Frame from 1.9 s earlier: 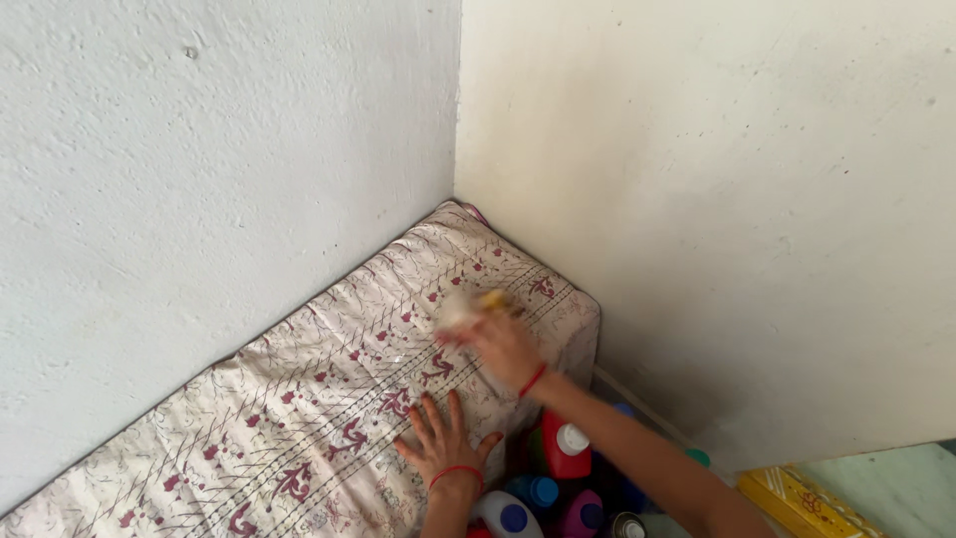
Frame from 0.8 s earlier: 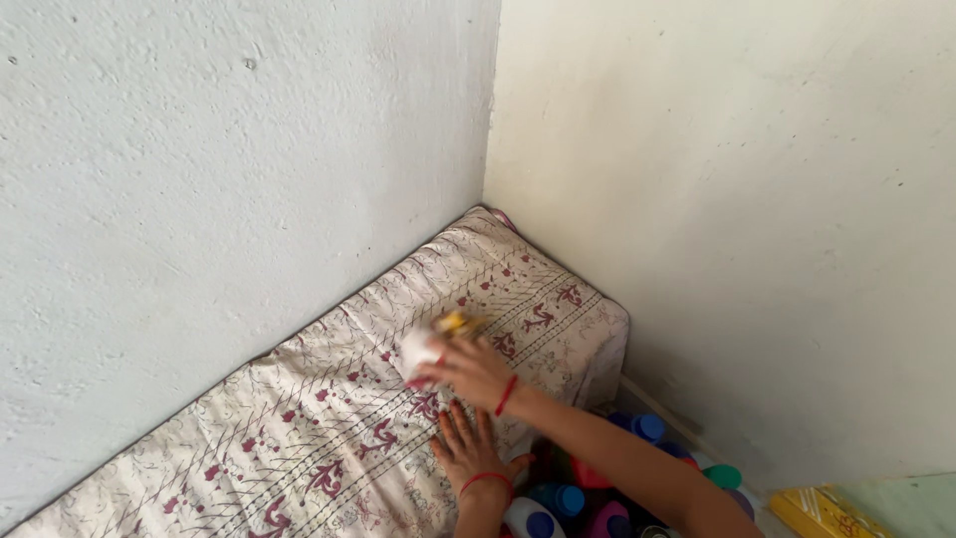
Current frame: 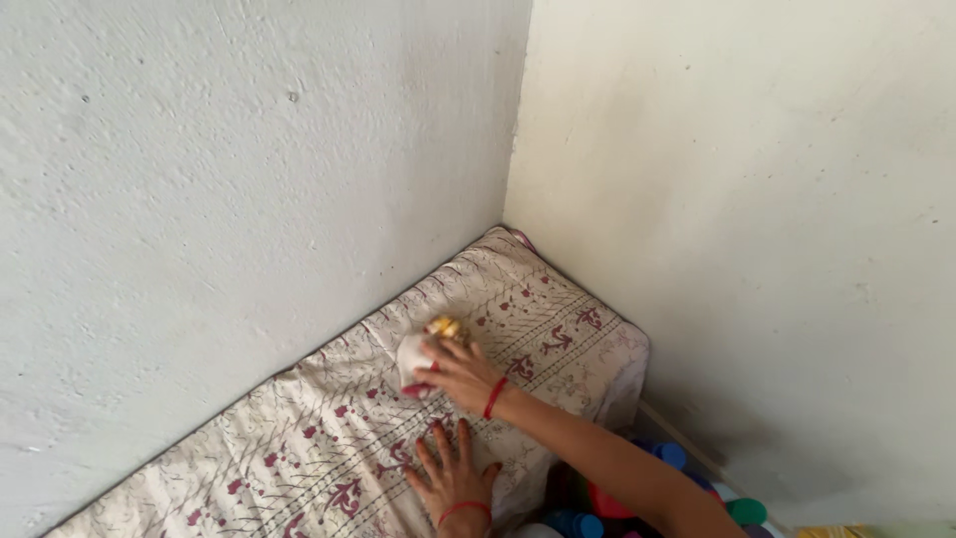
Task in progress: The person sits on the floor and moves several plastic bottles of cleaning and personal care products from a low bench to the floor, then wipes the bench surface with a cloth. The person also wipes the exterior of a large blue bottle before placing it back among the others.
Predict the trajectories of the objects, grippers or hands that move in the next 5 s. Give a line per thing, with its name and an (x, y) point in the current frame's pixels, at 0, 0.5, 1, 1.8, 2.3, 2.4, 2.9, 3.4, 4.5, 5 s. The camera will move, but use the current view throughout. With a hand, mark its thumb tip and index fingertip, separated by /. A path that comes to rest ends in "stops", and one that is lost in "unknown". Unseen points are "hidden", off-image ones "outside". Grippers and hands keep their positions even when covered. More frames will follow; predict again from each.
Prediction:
white, red and yellow wiping cloth: (424, 351) (532, 276) (402, 315) (531, 258) (517, 288) (543, 285) (502, 359) (602, 316) (506, 387) (579, 358)
left hand: (499, 464)/(459, 421) (499, 470)/(458, 423) (504, 475)/(463, 425) (505, 484)/(465, 439) (507, 481)/(468, 432) (508, 478)/(466, 431) (508, 474)/(468, 427) (503, 498)/(466, 442) (495, 515)/(480, 461) (484, 530)/(465, 472)
right hand: (444, 379)/(417, 371) (548, 299)/(526, 286) (407, 345)/(394, 332) (544, 276)/(529, 260) (522, 320)/(509, 304) (547, 317)/(537, 296) (521, 392)/(499, 369) (613, 351)/(600, 328) (530, 426)/(510, 405) (596, 393)/(577, 376)

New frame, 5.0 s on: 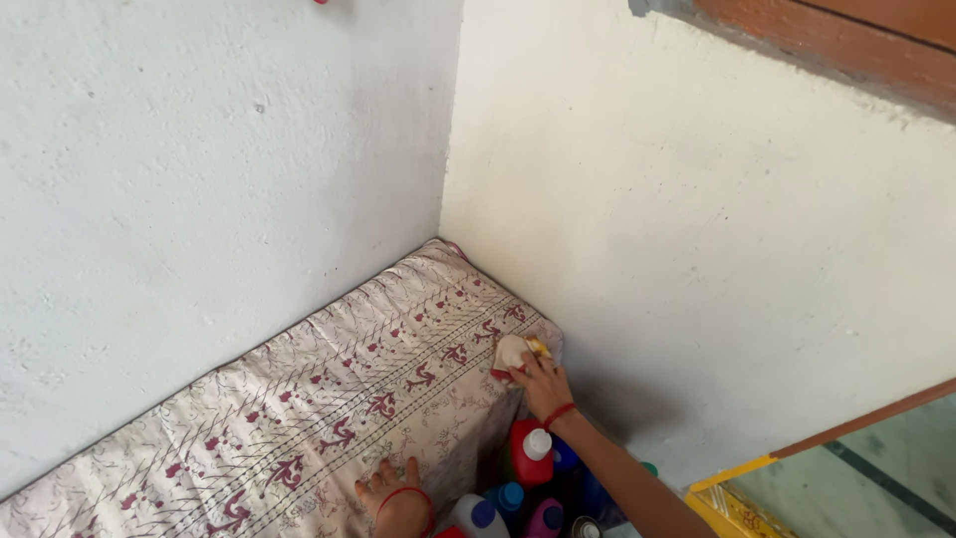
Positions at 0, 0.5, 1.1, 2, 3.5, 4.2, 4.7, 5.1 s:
white, red and yellow wiping cloth: (515, 354) (405, 413) (400, 414) (364, 441) (406, 408) (422, 443) (428, 440) (412, 434)
left hand: (422, 508)/(408, 458) (368, 463)/(346, 424) (423, 499)/(399, 444) (344, 487)/(302, 453) (417, 445)/(413, 427) (387, 482)/(389, 454) (399, 492)/(390, 461) (395, 494)/(382, 452)
right hand: (529, 385)/(513, 371) (431, 437)/(414, 417) (421, 451)/(406, 424) (397, 475)/(369, 449) (435, 451)/(423, 420) (451, 466)/(433, 444) (455, 456)/(439, 445) (434, 474)/(411, 443)

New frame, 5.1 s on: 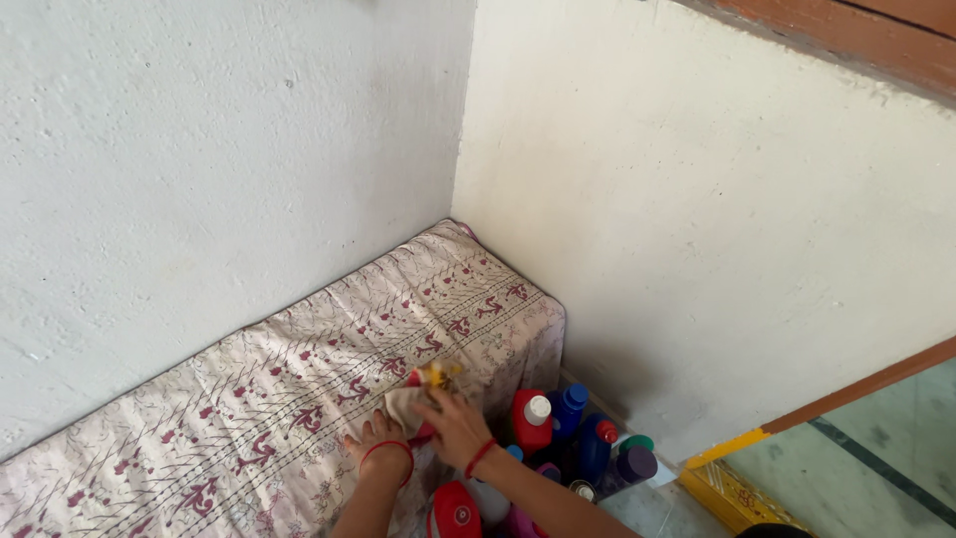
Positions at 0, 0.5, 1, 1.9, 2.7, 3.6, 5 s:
white, red and yellow wiping cloth: (417, 399) (453, 388) (419, 385) (424, 374) (472, 342) (496, 402) (521, 458)
left hand: (400, 456)/(388, 417) (410, 487)/(387, 436) (404, 467)/(397, 419) (401, 484)/(368, 429) (415, 479)/(369, 439) (432, 475)/(431, 440) outside/(499, 519)
right hand: (438, 437)/(417, 407) (471, 414)/(452, 388) (440, 415)/(427, 385) (444, 389)/(428, 378) (491, 358)/(475, 345) (526, 418)/(505, 405) (547, 482)/(531, 453)

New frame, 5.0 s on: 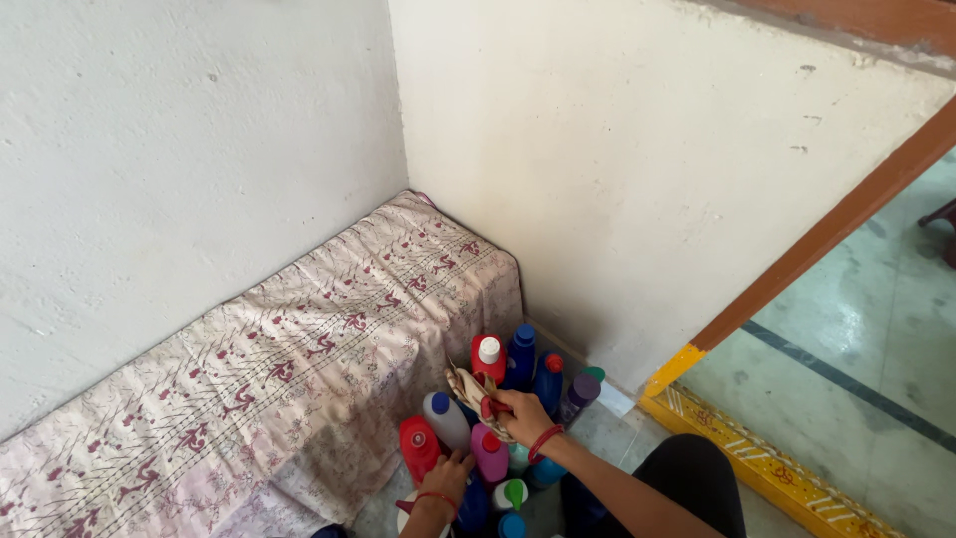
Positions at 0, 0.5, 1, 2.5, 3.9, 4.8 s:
white, red and yellow wiping cloth: (476, 396) (453, 403) (404, 387) (366, 348) (454, 370) (408, 323)
large blue toilet cleaner bottle with pink label: (475, 502) (475, 502) (475, 502) (475, 502) (455, 478) (399, 406)
left hand: (458, 477)/(471, 459) (454, 456)/(460, 442) (386, 438)/(369, 390) (384, 385)/(373, 363) (439, 447)/(439, 418) (334, 350)/(324, 343)
right hand: (501, 414)/(486, 391) (475, 416)/(464, 398) (439, 394)/(416, 383) (384, 374)/(372, 358) (471, 369)/(463, 359) (400, 383)/(393, 340)

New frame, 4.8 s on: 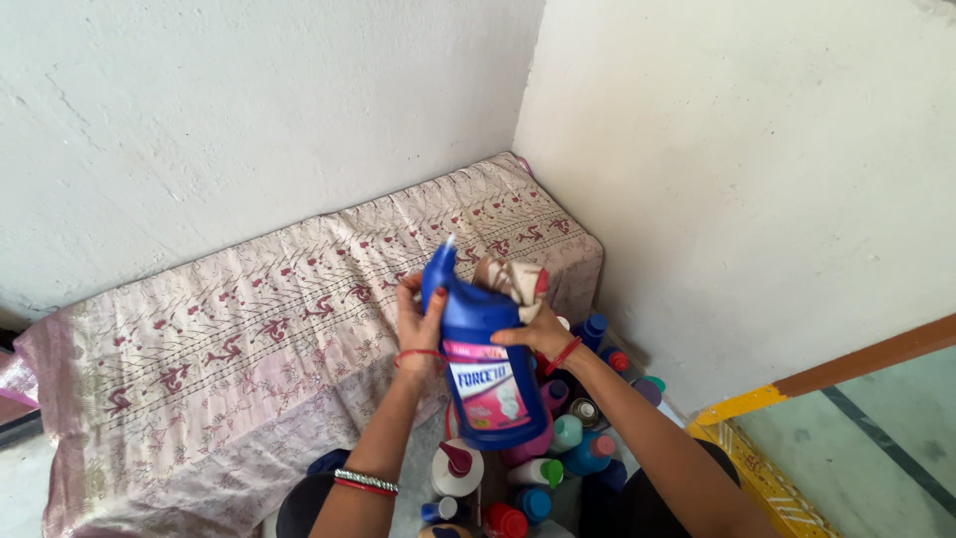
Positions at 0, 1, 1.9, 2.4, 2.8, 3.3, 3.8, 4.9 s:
white, red and yellow wiping cloth: (512, 282) (470, 282) (529, 275) (471, 283) (453, 326) (490, 276) (472, 303) (451, 322)
large blue toilet cleaner bottle with pink label: (485, 359) (485, 379) (497, 358) (476, 347) (424, 306) (483, 342) (409, 306) (413, 305)
left hand: (442, 290)/(429, 281) (506, 358)/(466, 336) (505, 371)/(488, 312) (443, 306)/(448, 300) (391, 296)/(399, 284) (452, 314)/(456, 306) (354, 290)/(379, 281) (421, 303)/(383, 299)
right hand: (494, 338)/(492, 295) (475, 316)/(465, 278) (532, 265)/(509, 271) (475, 318)/(472, 283) (457, 365)/(447, 328) (502, 295)/(501, 267) (486, 314)/(479, 301) (464, 332)/(452, 301)

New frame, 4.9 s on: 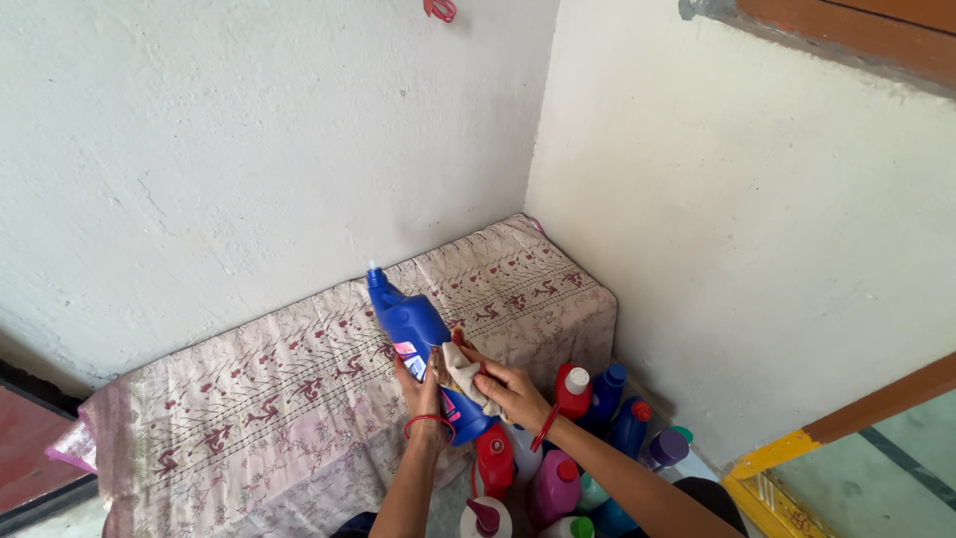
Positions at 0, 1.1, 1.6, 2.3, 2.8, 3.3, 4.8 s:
white, red and yellow wiping cloth: (463, 371) (488, 339) (453, 374) (492, 361) (495, 370) (514, 331) (504, 328)
large blue toilet cleaner bottle with pink label: (427, 356) (469, 362) (407, 343) (426, 350) (443, 354) (490, 401) (472, 387)
left hand: (435, 353)/(400, 351) (439, 366)/(475, 359) (414, 356)/(411, 344) (405, 368)/(431, 345) (421, 376)/(412, 362) (490, 437)/(467, 399) (452, 449)/(439, 376)
right hand: (475, 379)/(463, 350) (502, 352)/(488, 337) (470, 391)/(459, 362) (499, 358)/(482, 356) (494, 400)/(498, 355) (514, 361)/(525, 315) (506, 353)/(501, 323)

